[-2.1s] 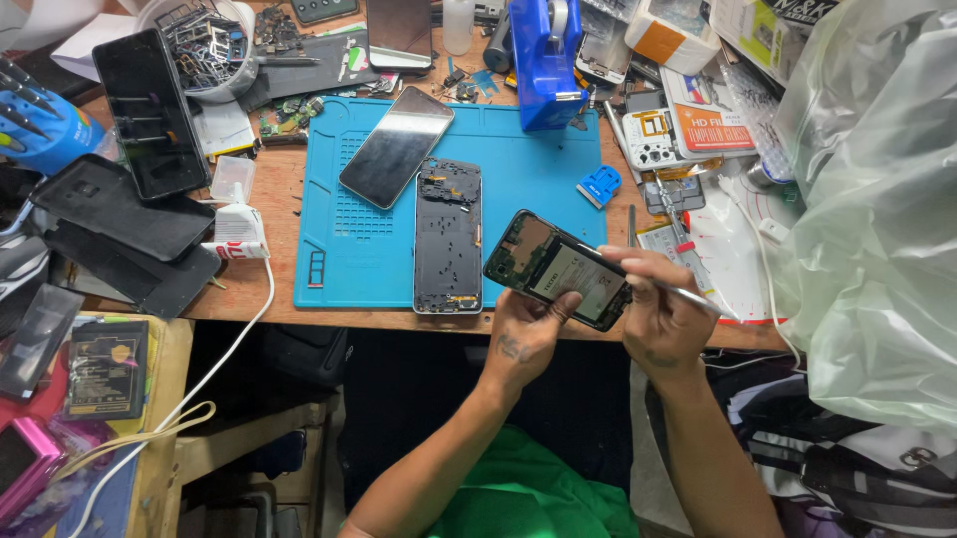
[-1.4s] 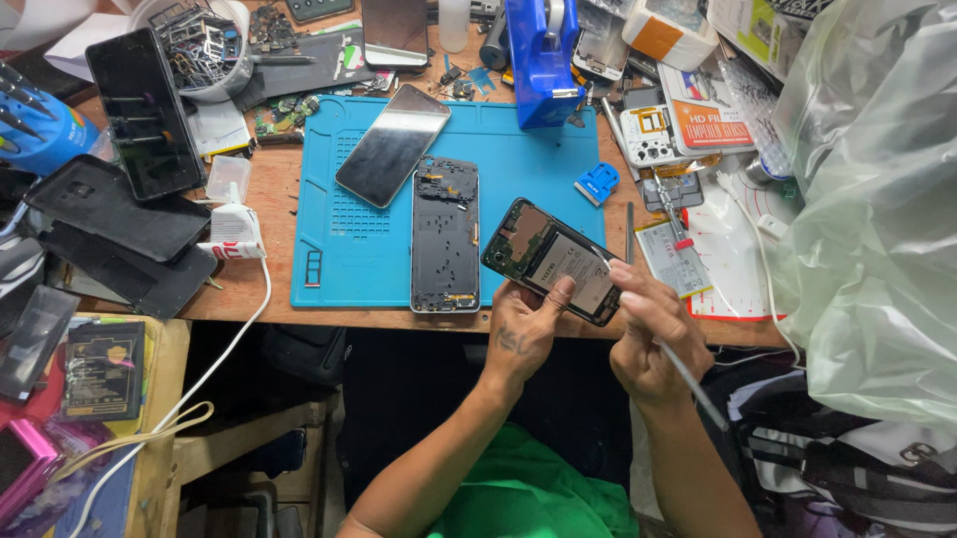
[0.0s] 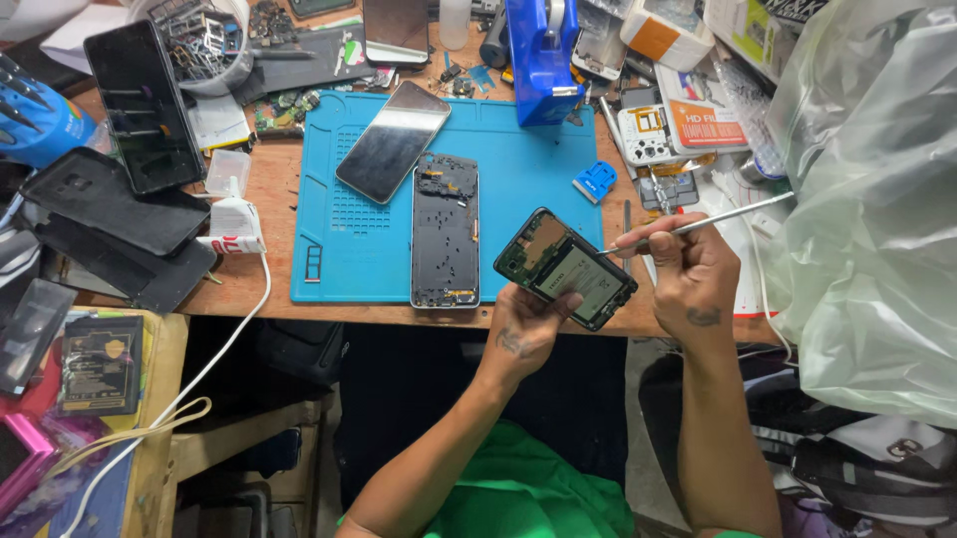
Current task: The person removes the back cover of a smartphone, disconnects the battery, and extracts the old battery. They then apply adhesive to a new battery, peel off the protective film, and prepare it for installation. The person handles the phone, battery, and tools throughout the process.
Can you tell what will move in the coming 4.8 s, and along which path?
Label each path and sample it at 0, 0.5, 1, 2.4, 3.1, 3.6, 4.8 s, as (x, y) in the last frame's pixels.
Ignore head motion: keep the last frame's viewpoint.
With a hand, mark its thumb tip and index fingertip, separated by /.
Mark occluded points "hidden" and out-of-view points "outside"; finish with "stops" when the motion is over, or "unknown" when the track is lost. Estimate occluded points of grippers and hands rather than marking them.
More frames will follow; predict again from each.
thin metal pry tool: (695, 224) (684, 201) (674, 199) (694, 211) (693, 263) (664, 280) (694, 294)
right hand: (653, 225)/(645, 230) (650, 212)/(639, 218) (652, 207)/(636, 214) (655, 220)/(644, 225) (652, 252)/(650, 247) (644, 266)/(646, 262) (654, 277)/(652, 269)

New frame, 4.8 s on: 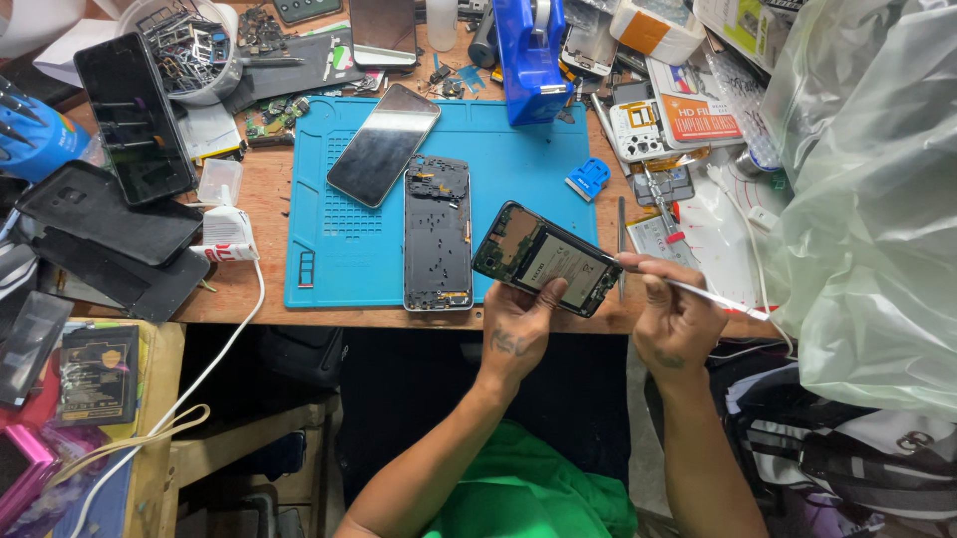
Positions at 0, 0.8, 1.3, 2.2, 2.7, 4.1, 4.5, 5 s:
thin metal pry tool: (688, 287) (679, 209) (695, 273) (675, 206) (694, 269) (673, 227) (656, 181) (637, 173)
left hand: (566, 282)/(561, 273) (564, 293)/(559, 283) (565, 284)/(562, 277) (565, 291)/(562, 288) (567, 285)/(560, 267) (570, 289)/(569, 286) stops
right hand: (647, 270)/(646, 263) (656, 216)/(640, 223) (656, 257)/(651, 255) (655, 214)/(642, 223) (642, 254)/(641, 246) (623, 227)/(619, 227) (626, 194)/(613, 208) (620, 185)/(603, 198)

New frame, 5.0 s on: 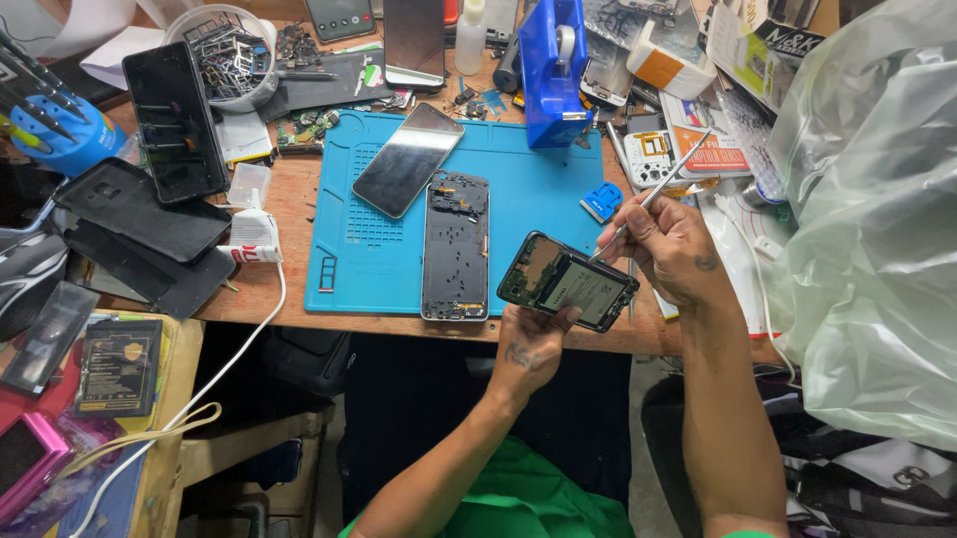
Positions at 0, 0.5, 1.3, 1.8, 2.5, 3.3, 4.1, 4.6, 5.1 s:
thin metal pry tool: (652, 196) (675, 217) (689, 288) (692, 217) (683, 215) (703, 249) (681, 212) (717, 275) (708, 251)
right hand: (635, 207)/(618, 218) (644, 224)/(633, 229) (643, 271)/(643, 265) (649, 227)/(638, 235) (650, 224)/(637, 231) (661, 248)/(648, 252) (650, 225)/(636, 237) (675, 265)/(665, 263) (667, 248)/(653, 253)

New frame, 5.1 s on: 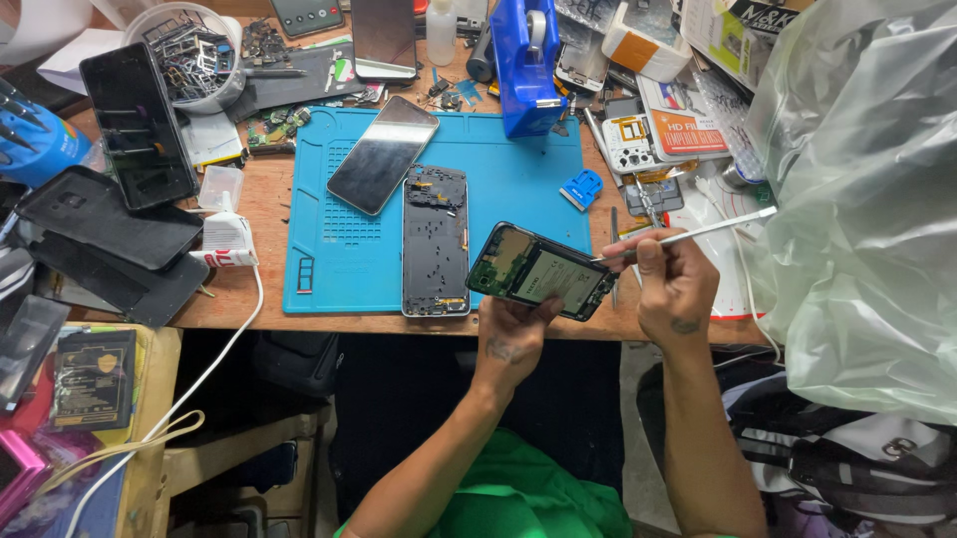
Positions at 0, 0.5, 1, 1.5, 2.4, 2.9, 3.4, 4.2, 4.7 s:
thin metal pry tool: (685, 236) (658, 209) (689, 254) (685, 290) (656, 207) (696, 283) (687, 256) (655, 214) (743, 220)
left hand: (563, 300)/(560, 293) (560, 305)/(556, 298) (562, 298)/(554, 280) (561, 299)/(558, 288) (559, 302)/(558, 295) (558, 295)/(546, 275) (559, 299)/(551, 281) (554, 305)/(554, 300) (554, 294)/(549, 279)
right hand: (643, 235)/(631, 241) (637, 219)/(621, 233) (649, 247)/(639, 247) (638, 271)/(635, 264) (639, 219)/(622, 228) (655, 267)/(651, 259) (641, 251)/(631, 250) (636, 228)/(620, 240) (719, 206)/(696, 207)

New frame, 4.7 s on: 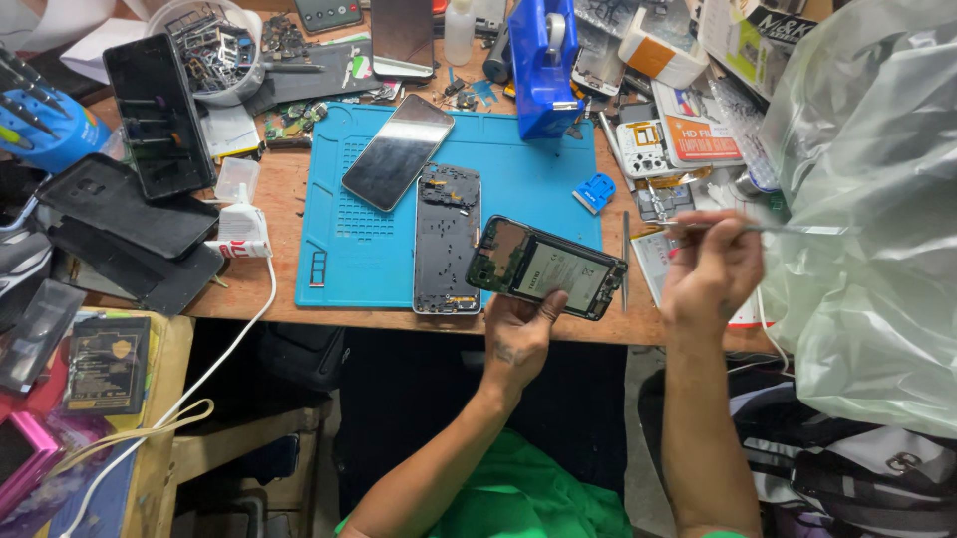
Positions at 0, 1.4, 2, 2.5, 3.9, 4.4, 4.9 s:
opened smartphone with exposed battery: (546, 269) (362, 277) (508, 298) (535, 302) (525, 303) (491, 303) (439, 298)
thin metal pry tool: (755, 229) (557, 236) stops
small squeeze bottle with yellow nozzle: (459, 31) (466, 66) (652, 300) (664, 303) (697, 317) (605, 183) (477, 111)
left hand: (564, 295)/(559, 281) (378, 293)/(388, 278) (518, 326)/(518, 308) (547, 331)/(552, 318) (535, 330)/(536, 320) (502, 329)/(502, 311) (451, 325)/(453, 303)
right hand: (733, 214)/(709, 214) (458, 87)/(475, 48) (646, 327)/(649, 266) (657, 336)/(654, 273) (691, 346)/(690, 289) (597, 205)/(631, 143) (466, 131)/(482, 92)

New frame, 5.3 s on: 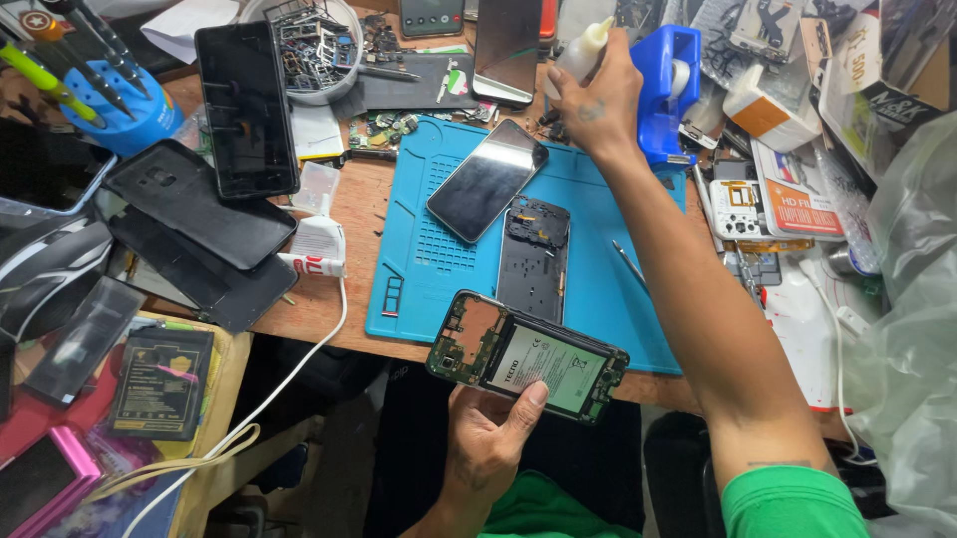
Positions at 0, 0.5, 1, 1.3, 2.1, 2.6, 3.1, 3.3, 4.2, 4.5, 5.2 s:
opened smartphone with exposed battery: (526, 356) (525, 358) (612, 366) (636, 370) (658, 364) (655, 361) (657, 360) (655, 365) (659, 367) (661, 365) (658, 349)
thin metal pry tool: (634, 269) (634, 269) (652, 304) (697, 306) (839, 378) (792, 380) (819, 340) (801, 318) (763, 293) (773, 300) (784, 333)
small squeeze bottle with yellow nozzle: (577, 60) (582, 80) stops
left hand: (542, 388)/(546, 375) (540, 389)/(543, 368) (631, 399)/(632, 386) (653, 399)/(643, 373) (668, 387)/(660, 364) (665, 381)/(664, 362) (666, 385)/(662, 369) (662, 387)/(657, 368) (665, 392)/(664, 376) (668, 385)/(665, 369) (728, 361)/(682, 337)
right hand: (554, 68)/(591, 39) (566, 115)/(606, 47) (673, 335)/(679, 318) (711, 340)/(709, 322) (759, 365)/(779, 350) (725, 360)/(742, 348) (740, 339)/(757, 334) (736, 331)/(747, 322) (738, 318)/(735, 306) (736, 315)/(734, 305) (774, 328)/(735, 332)

